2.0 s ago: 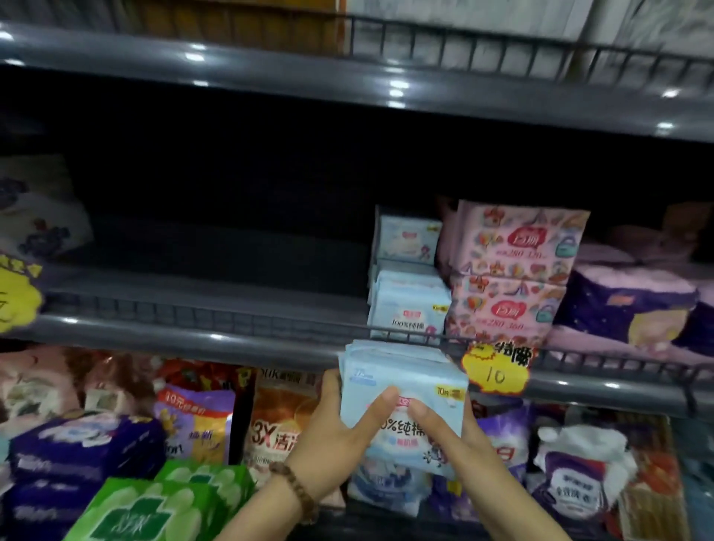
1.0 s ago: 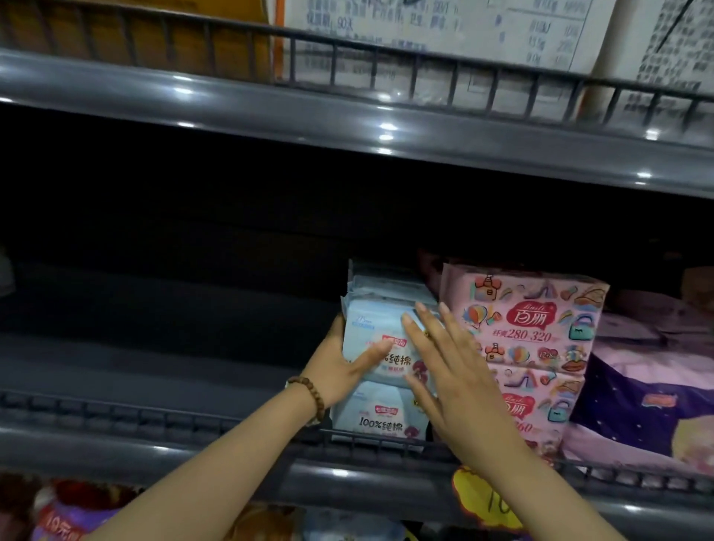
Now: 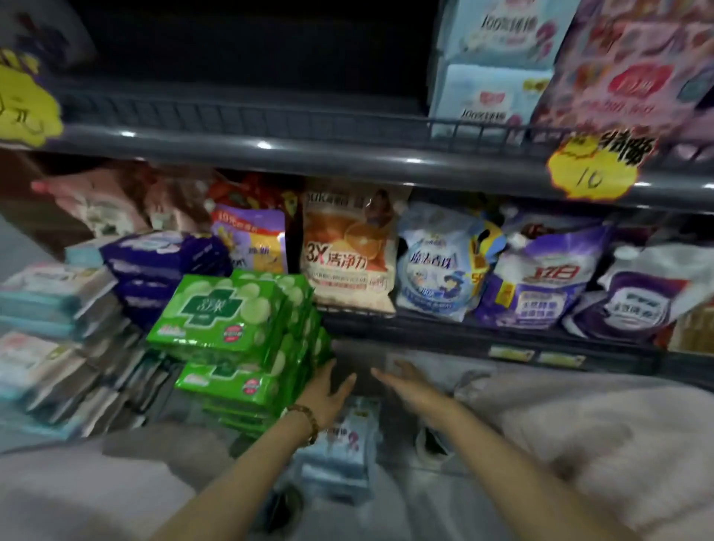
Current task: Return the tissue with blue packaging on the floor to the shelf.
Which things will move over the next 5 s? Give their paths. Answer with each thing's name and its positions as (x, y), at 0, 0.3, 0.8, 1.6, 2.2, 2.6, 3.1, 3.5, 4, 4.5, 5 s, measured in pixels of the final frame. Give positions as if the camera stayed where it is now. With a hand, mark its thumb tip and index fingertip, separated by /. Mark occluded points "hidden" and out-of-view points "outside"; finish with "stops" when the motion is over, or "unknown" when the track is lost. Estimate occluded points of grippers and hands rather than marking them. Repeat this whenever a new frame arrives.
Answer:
light blue tissue packs: (338, 448) (338, 448) (343, 454) (366, 424) (519, 171) outside outside outside outside outside outside
left hand: (354, 375)/(335, 356) (337, 410)/(315, 395) (335, 439)/(326, 436) (369, 407)/(361, 411) (513, 193)/(454, 121) outside outside outside outside outside (386, 266)/(366, 227)
right hand: (370, 370)/(386, 358) (354, 425)/(356, 426) (345, 444)/(347, 441) (372, 419)/(372, 412) (535, 211)/(527, 170) outside outside outside outside outside (405, 270)/(397, 224)

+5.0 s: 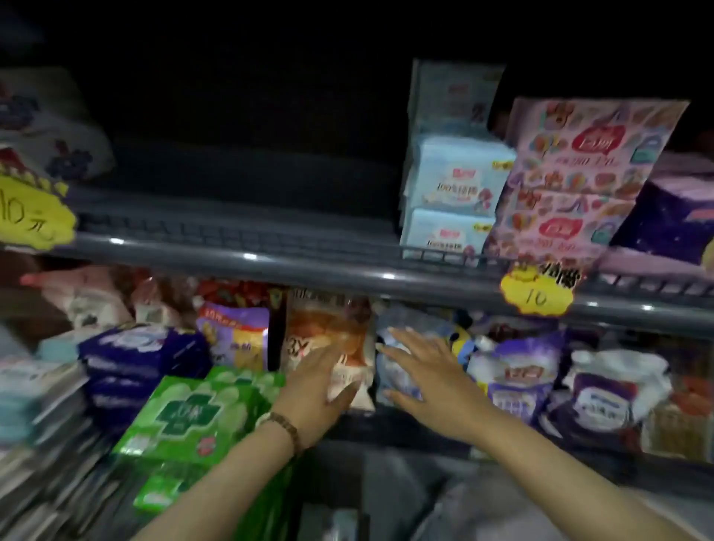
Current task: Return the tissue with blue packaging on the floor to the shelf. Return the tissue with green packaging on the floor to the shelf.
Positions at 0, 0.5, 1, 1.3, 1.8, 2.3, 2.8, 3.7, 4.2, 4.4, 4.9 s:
light blue tissue packs: (331, 522) (331, 522) (330, 508) (331, 488) outside outside (376, 460) (491, 85) (463, 113) (471, 118) (471, 113)
left hand: (363, 377)/(345, 336) (339, 524)/(316, 523) (320, 530)/(298, 528) (317, 525)/(306, 525) outside outside (371, 450)/(373, 444) (501, 50)/(457, 35) (457, 89)/(444, 84) (469, 92)/(445, 91) (443, 107)/(388, 89)
right hand: (381, 387)/(374, 336) (364, 533)/(377, 525) (337, 528)/outside (346, 507)/(351, 510) outside outside (385, 450)/(387, 438) (524, 70)/(554, 6) (476, 82)/(507, 43) (485, 102)/(501, 54) (497, 101)/(530, 29)

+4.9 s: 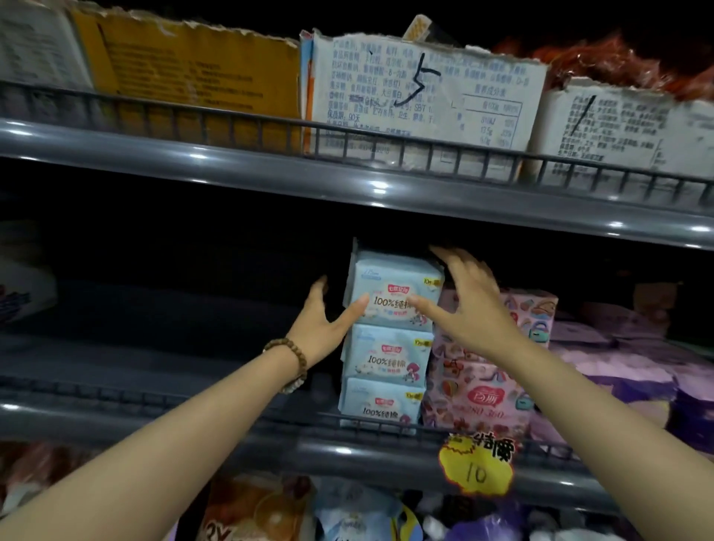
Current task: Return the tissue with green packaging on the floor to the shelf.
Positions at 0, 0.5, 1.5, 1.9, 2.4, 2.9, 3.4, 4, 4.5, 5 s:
green tissue packs: outside outside outside outside outside (139, 369) (244, 352) (255, 354) (292, 335) (292, 327)
left hand: (366, 295)/(325, 271) (259, 419)/(240, 378) outside outside outside (124, 388)/(112, 287) (224, 365)/(224, 295) (253, 365)/(266, 310) (288, 342)/(293, 300) (225, 356)/(235, 317)
right hand: (408, 297)/(428, 245) (311, 407)/(319, 351) outside outside outside (160, 403)/(253, 320) (261, 385)/(300, 308) (245, 378)/(255, 345) (275, 349)/(292, 319) (249, 365)/(267, 335)

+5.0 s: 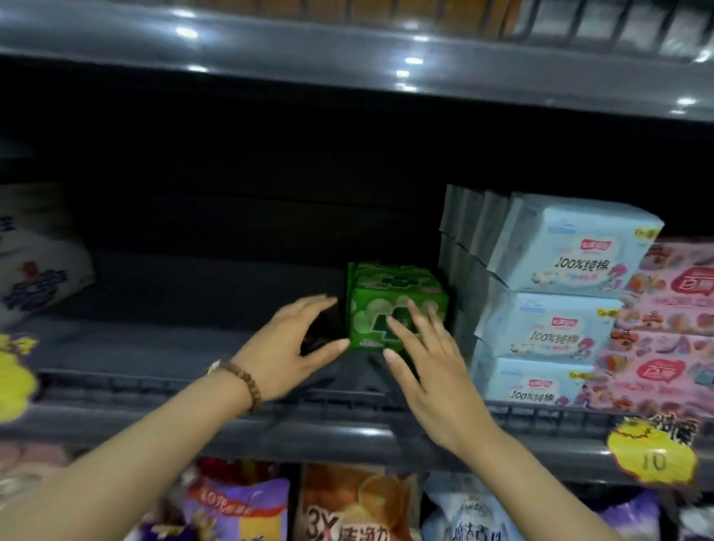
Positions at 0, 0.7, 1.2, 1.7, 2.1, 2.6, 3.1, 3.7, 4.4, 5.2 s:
green tissue pack: hidden outside outside outside (419, 409) (416, 361) (413, 341) (392, 260) (397, 245) (397, 243)
left hand: (350, 340)/(341, 289) outside outside outside (373, 437)/(363, 369) (409, 357)/(389, 320) (403, 366)/(371, 311) (384, 275)/(341, 203) (375, 265)/(368, 217) (320, 432)/(325, 373)
right hand: (393, 352)/(386, 310) outside outside outside (446, 481)/(450, 369) (418, 408)/(442, 338) (420, 393)/(447, 322) (403, 272)/(440, 213) (384, 268)/(385, 257) (341, 435)/(333, 375)

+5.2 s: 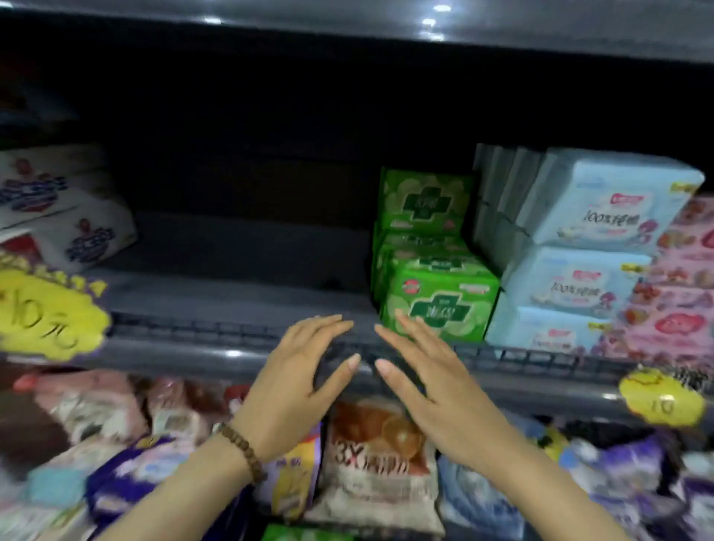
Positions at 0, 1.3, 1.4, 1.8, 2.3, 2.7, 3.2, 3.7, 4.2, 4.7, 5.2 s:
green tissue packs: (307, 533) outside outside outside (455, 485) (424, 259) (427, 234) (445, 233) (443, 249) stops
left hand: (360, 361)/(360, 316) outside outside outside outside/(377, 412) (412, 284)/(377, 228) (423, 243)/(389, 201) (447, 248)/(392, 203) (361, 418)/(342, 361) outside outside
right hand: (379, 363)/(368, 318) outside outside outside outside/(487, 441) (444, 292)/(481, 195) (450, 250)/(494, 180) (486, 306)/(483, 248) (421, 407)/(417, 356) outside outside

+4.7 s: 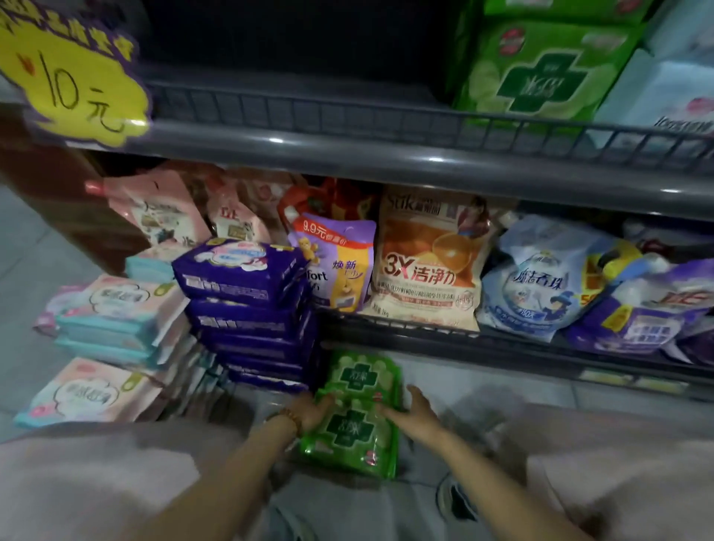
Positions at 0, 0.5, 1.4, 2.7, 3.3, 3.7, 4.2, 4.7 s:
green tissue packs: (350, 433) (352, 432) (404, 389) outside outside outside outside outside
left hand: (335, 391)/(317, 400) (344, 431)/(333, 440) (399, 385)/(392, 378) outside outside outside outside outside
right hand: (384, 407)/(399, 392) (360, 422)/(364, 427) (422, 394)/(411, 388) outside outside outside outside outside

